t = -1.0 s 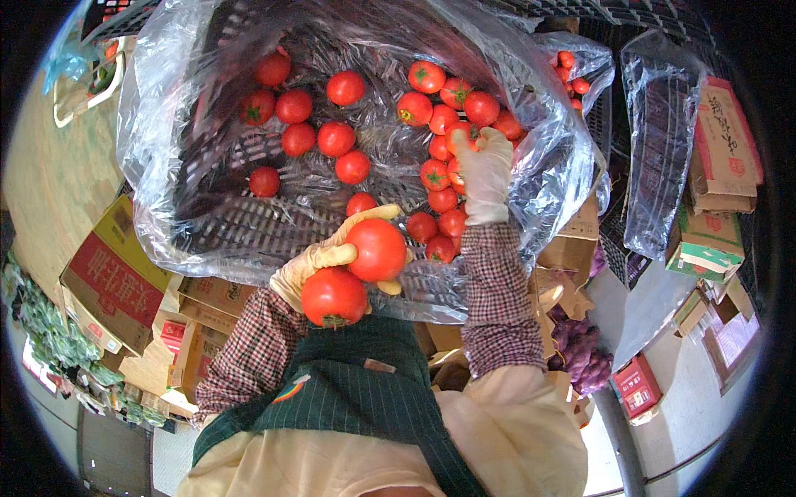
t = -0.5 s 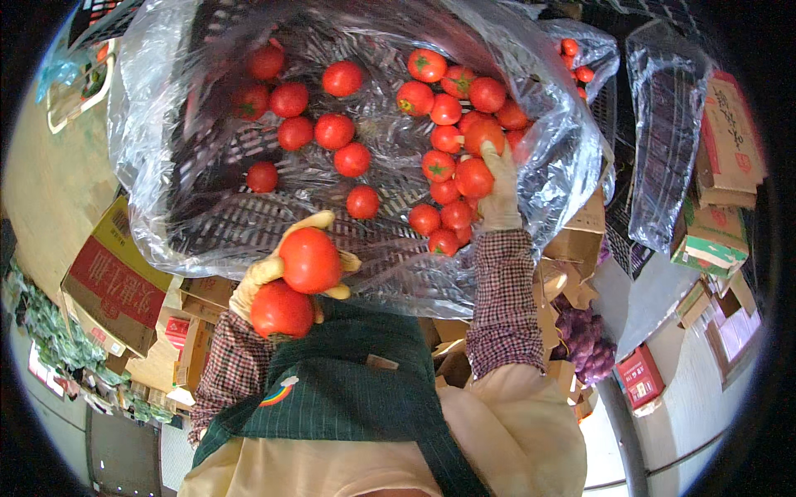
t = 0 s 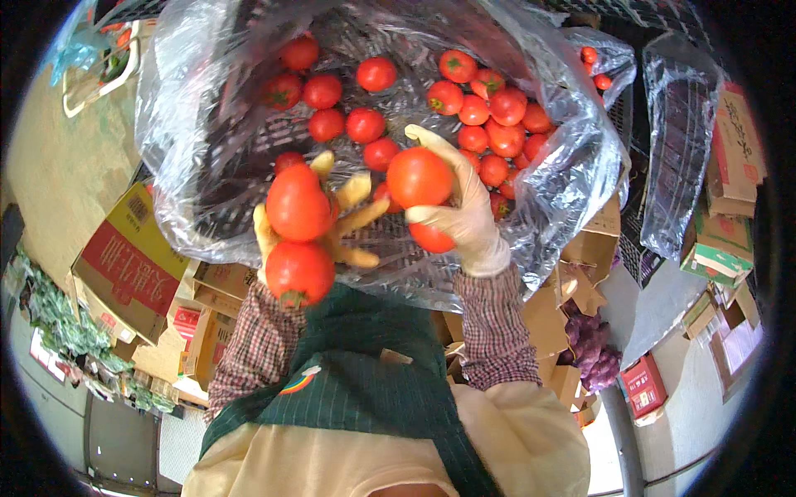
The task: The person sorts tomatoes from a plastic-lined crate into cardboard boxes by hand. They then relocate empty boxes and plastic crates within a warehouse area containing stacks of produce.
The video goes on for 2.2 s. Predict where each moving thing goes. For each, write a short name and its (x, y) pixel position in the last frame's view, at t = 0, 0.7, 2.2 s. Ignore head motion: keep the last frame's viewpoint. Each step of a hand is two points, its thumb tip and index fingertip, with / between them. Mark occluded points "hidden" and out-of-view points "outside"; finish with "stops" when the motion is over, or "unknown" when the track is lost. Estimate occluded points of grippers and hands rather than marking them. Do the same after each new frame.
pair of red tomatoes: (300, 231) (256, 297) (289, 320)
red tomato: (419, 178) (303, 311) (335, 343)
red tomato: (433, 234) (398, 200) (348, 303)
left hand: (258, 208)/(332, 160) (213, 280)/(288, 243) (291, 275)/(355, 288)
right hand: (417, 212)/(425, 134) (412, 168)/(366, 185) (455, 258)/(469, 228)

